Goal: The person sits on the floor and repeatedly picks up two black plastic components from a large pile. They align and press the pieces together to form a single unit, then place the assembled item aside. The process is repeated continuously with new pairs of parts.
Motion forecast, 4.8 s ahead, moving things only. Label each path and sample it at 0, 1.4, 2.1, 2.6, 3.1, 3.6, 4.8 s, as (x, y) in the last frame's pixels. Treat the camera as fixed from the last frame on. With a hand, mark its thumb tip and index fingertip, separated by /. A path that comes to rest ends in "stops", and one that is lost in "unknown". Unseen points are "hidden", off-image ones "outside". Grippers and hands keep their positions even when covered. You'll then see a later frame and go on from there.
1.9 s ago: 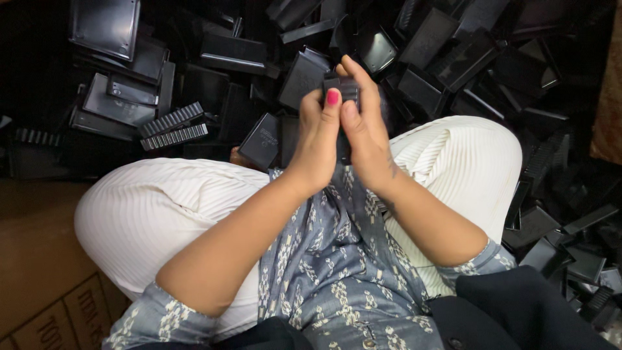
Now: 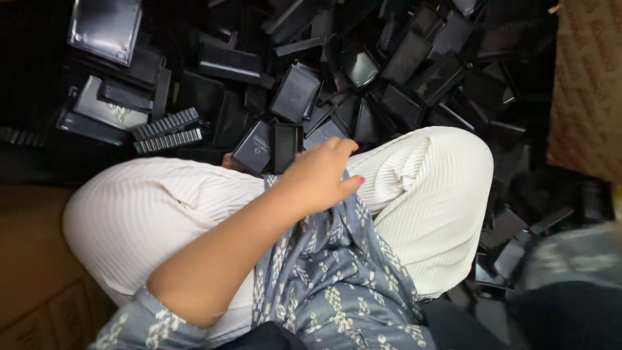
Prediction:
black ribbed plastic case half: (294, 93) (294, 93) (294, 93) (294, 93) (300, 90) (323, 95) (318, 96)
black plastic case half: hidden hidden (350, 105) (327, 102) (325, 98) (344, 100) (332, 99)
left hand: (356, 186)/(352, 154) (337, 153)/(324, 134) (337, 165)/(326, 146) (327, 156)/(310, 135) (330, 103)/(295, 74) (347, 134)/(323, 72) (341, 131)/(322, 73)
right hand: (559, 105)/(583, 114) (389, 91)/(398, 69) (352, 135)/(380, 84) (327, 126)/(336, 80) (324, 130)/(323, 78) (349, 138)/(347, 65) (331, 147)/(330, 62)

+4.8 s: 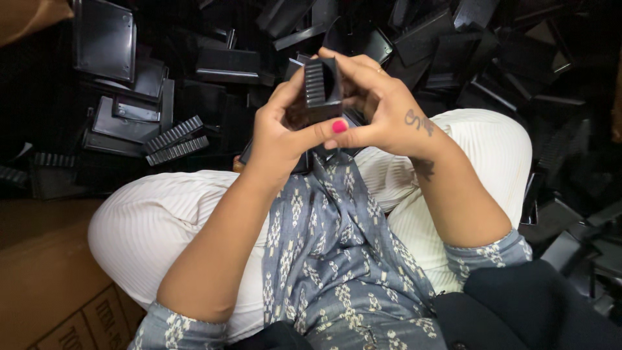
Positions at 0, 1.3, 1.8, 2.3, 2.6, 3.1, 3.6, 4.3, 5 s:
black plastic case half: hidden (336, 51) (332, 39) (277, 104) (279, 111) (284, 113) (264, 106) (291, 121) (292, 129)
glossy black plastic case half: (329, 138) (329, 138) (329, 138) (329, 138) (329, 138) (329, 138) (321, 131) (308, 121) (310, 129)
flat black plastic cover: hidden (298, 76) (298, 76) (298, 76) (298, 81) (278, 45) (304, 47) stops
left hand: (342, 128)/(320, 65) (311, 83)/(307, 71) (312, 93)/(298, 73) (261, 63)/(272, 69) (245, 63)/(264, 70) (285, 74)/(294, 62) (231, 63)/(255, 58) (272, 77)/(318, 81) (271, 70)/(313, 75)

